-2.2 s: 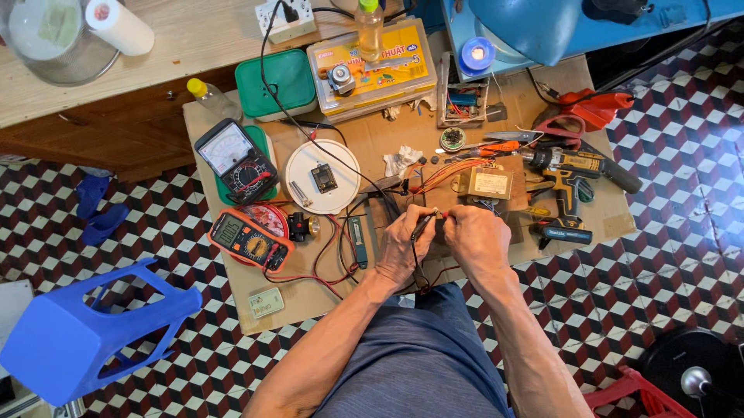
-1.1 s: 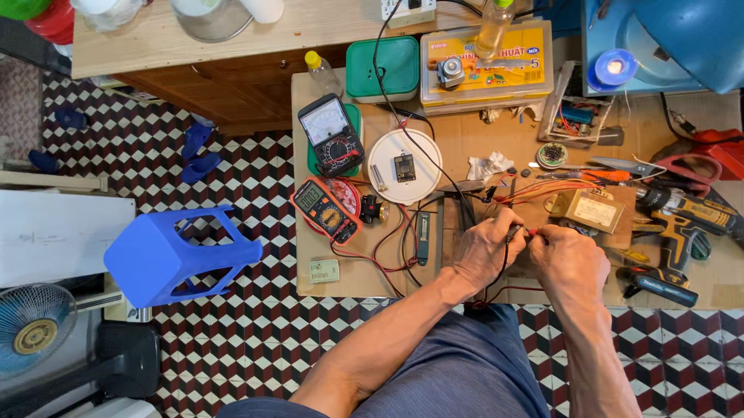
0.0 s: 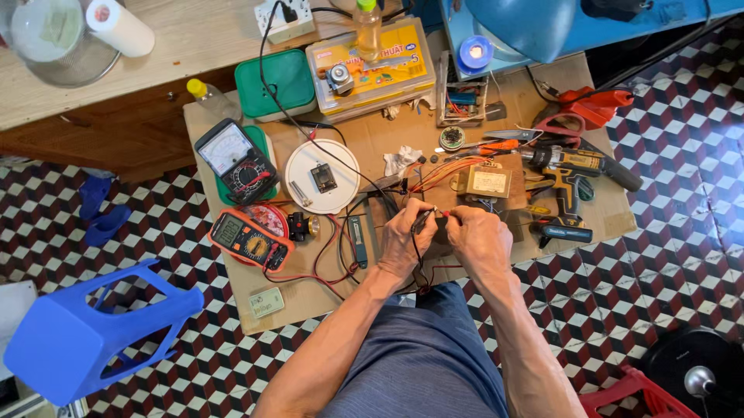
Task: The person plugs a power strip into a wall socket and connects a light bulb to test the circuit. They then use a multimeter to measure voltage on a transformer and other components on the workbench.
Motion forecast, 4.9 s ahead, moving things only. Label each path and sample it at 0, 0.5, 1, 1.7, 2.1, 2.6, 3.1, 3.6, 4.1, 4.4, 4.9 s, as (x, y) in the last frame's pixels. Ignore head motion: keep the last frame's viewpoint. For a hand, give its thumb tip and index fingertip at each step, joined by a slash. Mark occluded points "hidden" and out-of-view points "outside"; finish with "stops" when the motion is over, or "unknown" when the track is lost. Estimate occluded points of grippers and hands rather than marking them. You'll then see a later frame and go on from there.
black multimeter probe: (420, 222) (418, 220) (425, 224) (426, 222) (422, 224) (417, 221) (409, 278) (334, 284) (331, 212) (337, 229) (320, 218)
red multimeter probe: (446, 215) (446, 214) (451, 216) (452, 212) (446, 216) (440, 218) (429, 282) (361, 271) (342, 213) (344, 215) (322, 206)
orange transformer wires with connector: (445, 174) (446, 172) (448, 178) (447, 172) (444, 176) (437, 174) (421, 231) stops
left hand: (432, 215)/(426, 209) (433, 215)/(426, 210) (436, 217)/(432, 212) (432, 218)/(426, 212) (432, 219)/(427, 214) (434, 215)/(431, 208) (420, 273)/(431, 254) (343, 280)/(299, 250) (358, 266)/(359, 255) (351, 241)/(330, 219) (371, 247)/(370, 249)
right hand: (450, 216)/(451, 216) (451, 215)/(451, 214) (452, 217)/(457, 217) (449, 217)/(454, 212) (449, 218)/(455, 216) (449, 219)/(449, 220) (442, 275)/(427, 272) (351, 287)/(345, 274) (329, 236)/(332, 209) (378, 283)/(381, 274) (415, 308)/(414, 308)

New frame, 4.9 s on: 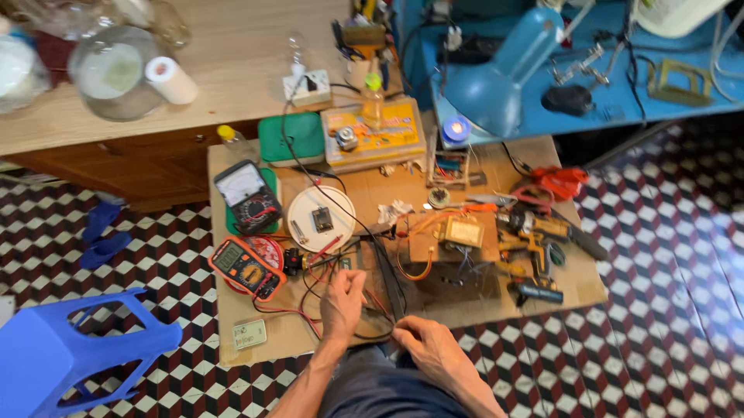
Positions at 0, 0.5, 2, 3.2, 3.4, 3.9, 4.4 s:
black power cord with plug: (309, 176) (309, 176) (315, 176) (281, 113) (351, 168) outside (470, 352)
left hand: (363, 275)/(362, 279) (315, 226)/(311, 221) (312, 120)/(303, 91) (267, 114)/(264, 120) (291, 197)/(288, 197) (402, 342)/(409, 331) (389, 340)/(391, 324)
right hand: (397, 332)/(396, 334) (335, 301)/(342, 297) (325, 93)/(321, 89) (294, 96)/(311, 109) (399, 144)/(399, 157) outside/(713, 408) (539, 366)/(534, 349)

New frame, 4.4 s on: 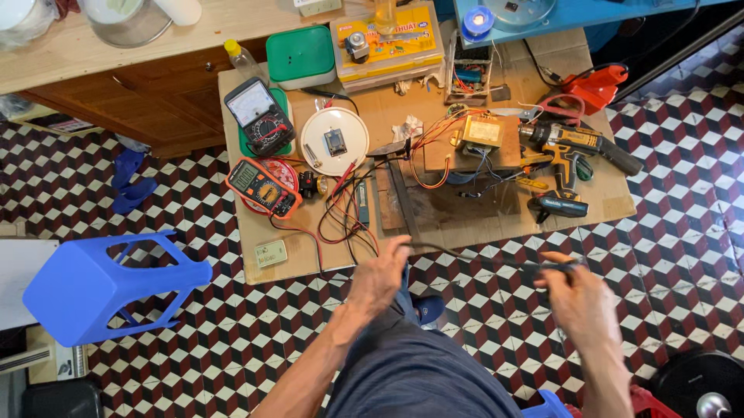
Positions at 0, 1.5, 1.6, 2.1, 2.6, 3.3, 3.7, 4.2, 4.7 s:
black power cord with plug: (482, 259) (317, 83) stops
red alligator clip: (417, 144) (410, 151) (409, 147) (410, 149) (412, 147) (412, 150) (415, 163) (410, 162) (410, 158)
orange transformer wires with connector: (427, 183) (427, 183) (427, 183) (427, 183) (436, 139) (433, 140) (438, 144) (433, 141) (436, 135)
left hand: (401, 255)/(403, 241) (402, 158)/(398, 151) (398, 154)/(394, 150) (396, 160)/(392, 155) (396, 166)/(399, 161) (399, 185)/(386, 178) (392, 177)/(396, 170) (408, 172)/(407, 165) (411, 165)/(410, 165)
right hand: (553, 269)/(549, 256) (417, 189)/(416, 182) (410, 192)/(410, 187) (403, 169)/(402, 169) (412, 157)/(401, 165) (399, 155)/(400, 163) (422, 174)/(413, 180) (425, 166)/(411, 169) (426, 154)/(411, 163)

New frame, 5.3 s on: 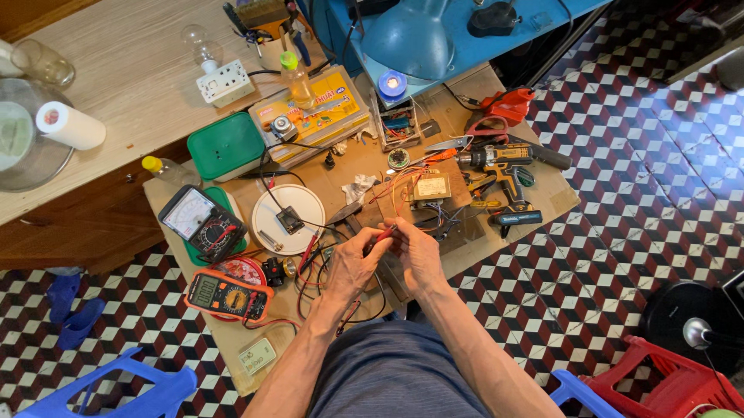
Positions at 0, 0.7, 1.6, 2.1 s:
left hand: (387, 242)/(383, 235) (385, 242)/(385, 232) (327, 263)/(305, 237) (408, 218)/(415, 225)
right hand: (404, 219)/(389, 222) (404, 218)/(390, 222) (419, 259)/(414, 259) (438, 217)/(439, 217)

